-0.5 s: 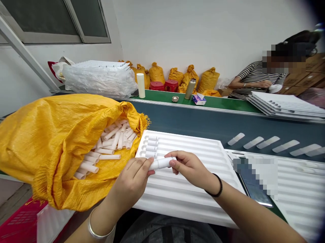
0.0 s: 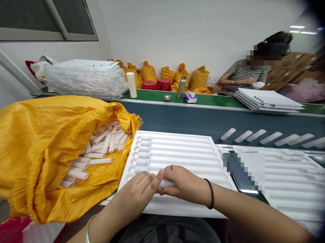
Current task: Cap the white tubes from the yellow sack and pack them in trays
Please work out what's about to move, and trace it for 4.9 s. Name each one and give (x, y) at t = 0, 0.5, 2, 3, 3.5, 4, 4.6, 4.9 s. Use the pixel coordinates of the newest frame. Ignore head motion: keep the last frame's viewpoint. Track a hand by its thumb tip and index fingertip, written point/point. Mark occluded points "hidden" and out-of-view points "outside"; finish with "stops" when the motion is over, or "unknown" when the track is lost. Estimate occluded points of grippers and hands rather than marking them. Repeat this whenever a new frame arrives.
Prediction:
white tube: (155, 184) (216, 136) (225, 141) (225, 141) (225, 141) (225, 141) hidden hidden
white printed cap: (167, 184) (222, 132) (233, 136) (233, 136) (233, 136) (233, 136) hidden hidden
white tube: (101, 161) (104, 160) (129, 173) (215, 135) (216, 139) stops
white printed cap: (141, 169) (141, 169) (152, 164) (220, 131) (223, 133) stops
white tube: hidden hidden hidden hidden (97, 152) (86, 171) hidden (132, 179)
white printed cap: (142, 162) (142, 162) (142, 162) (142, 162) (142, 162) (144, 153) (147, 163) (159, 175)
left hand: (153, 185)/(161, 169) (103, 160)/(107, 157) (137, 176)/(140, 166) (107, 146)/(106, 145) (111, 152)/(112, 147) (126, 165)/(131, 154) (138, 170)/(144, 157) (151, 183)/(158, 163)
right hand: (159, 190)/(159, 183) (214, 139)/(217, 140) (161, 161)/(156, 158) (213, 133)/(216, 137) (159, 156)/(153, 157) (150, 154)/(146, 149) (158, 159)/(153, 157) (158, 182)/(156, 179)

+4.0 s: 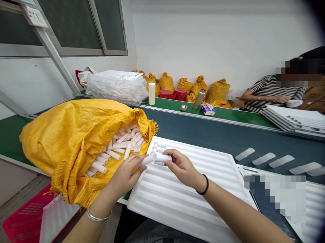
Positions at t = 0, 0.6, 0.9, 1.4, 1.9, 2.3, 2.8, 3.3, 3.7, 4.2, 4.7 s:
white tube: (146, 161) hidden (176, 173) (221, 160) (243, 153) (243, 153) (243, 153) (243, 153) (243, 153) (243, 153) hidden
white printed cap: (164, 158) (172, 166) (182, 180) (217, 164) (251, 147) (251, 147) (251, 147) (251, 147) (251, 147) (251, 147) hidden
white tube: hidden hidden hidden (129, 148) (150, 153) (153, 154) (158, 158) (177, 169) (238, 153) (245, 153) (245, 153)
white printed cap: (158, 161) (158, 161) (158, 161) (158, 161) (159, 161) (164, 154) (175, 157) (186, 172) (245, 149) (253, 148) (253, 148)
white printed cap: (159, 155) (159, 155) (159, 155) (159, 155) (159, 155) (159, 155) (159, 155) (159, 155) (159, 155) (160, 155) (166, 152)
left hand: (144, 166)/(149, 157) (155, 173)/(163, 161) (165, 189)/(176, 170) (130, 151)/(126, 143) (145, 156)/(147, 150) (147, 162)/(152, 153) (152, 166)/(155, 158) (162, 175)/(168, 161) (122, 150)/(122, 147) (147, 157)/(150, 150) (148, 161)/(151, 153)
right hand: (167, 160)/(163, 154) (176, 166)/(170, 164) (173, 190)/(171, 186) unknown

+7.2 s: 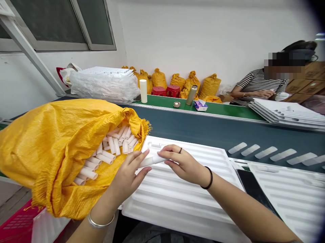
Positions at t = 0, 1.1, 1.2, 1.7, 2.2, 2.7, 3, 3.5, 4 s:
white tube: (146, 162) (165, 169) (166, 169) (161, 172) (206, 145) (233, 149) (239, 151) stops
white printed cap: (160, 158) (175, 166) (176, 167) (179, 170) (210, 147) (239, 144) (247, 146) stops
white tube: hidden hidden hidden hidden hidden (126, 147) (142, 154) (134, 153) (152, 166)
white printed cap: (156, 145) (156, 145) (156, 145) (156, 145) (156, 145) (156, 145) (157, 145) (159, 152) (172, 161)
left hand: (147, 167)/(148, 150) (146, 174)/(157, 165) (147, 175)/(158, 167) (152, 177)/(157, 167) (142, 156)/(145, 147) (124, 149)/(128, 148) (144, 155)/(145, 148) (134, 154)/(128, 148) (156, 171)/(158, 160)
right hand: (168, 161)/(158, 154) (175, 161)/(171, 165) (174, 162)/(171, 168) (178, 179)/(172, 167) (200, 148)/(201, 143) (235, 152)/(238, 154) (167, 144)/(163, 142) (163, 154)/(158, 148) (176, 163)/(169, 156)

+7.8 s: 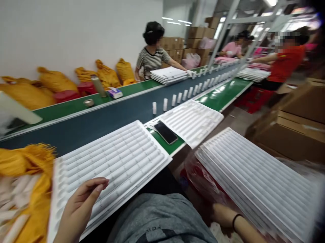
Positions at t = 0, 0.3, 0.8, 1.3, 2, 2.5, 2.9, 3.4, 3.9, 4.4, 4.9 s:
white tray of printed caps: (107, 169) (105, 172) (64, 173) stops
white tube: hidden hidden outside outside (3, 193) (11, 185) (18, 183) (1, 194) outside (134, 119) (96, 124)
white printed cap: hidden hidden (124, 169) hidden outside outside outside outside outside (136, 112) (101, 117)
white tube: hidden hidden hidden hidden hidden hidden hidden hidden hidden outside (12, 223)
left hand: (102, 186)/(103, 181) (55, 203)/(60, 198) (22, 220)/(23, 213) (90, 193)/(93, 174) (91, 185)/(91, 171) (96, 182)/(96, 170) (95, 182)/(96, 170) (99, 182)/(94, 167) (96, 198)/(83, 181) outside (15, 227)/(3, 224)
right hand: (201, 194)/(202, 192) (165, 160)/(160, 160) (162, 157)/(160, 153) (114, 172)/(98, 171) (112, 161)/(112, 162) (115, 162)/(113, 161) (109, 158)/(118, 165) (112, 171)/(106, 164) (103, 190)/(94, 187) (144, 117)/(147, 118) (154, 166)/(150, 170)

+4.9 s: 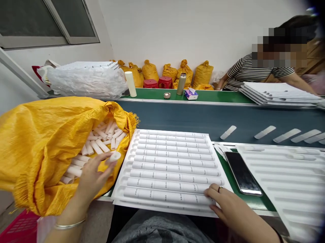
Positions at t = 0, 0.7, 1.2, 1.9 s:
white tube: (113, 158) (163, 179) (164, 177) (172, 153)
white printed cap: (207, 199) (184, 175) (181, 173) (185, 158)
left hand: (113, 162)/(110, 155) (161, 188)/(167, 170) (155, 183)/(166, 173) (140, 167)/(140, 150)
right hand: (217, 205)/(208, 203) (191, 185)/(184, 173) (185, 176)/(179, 171) (185, 161)/(185, 156)

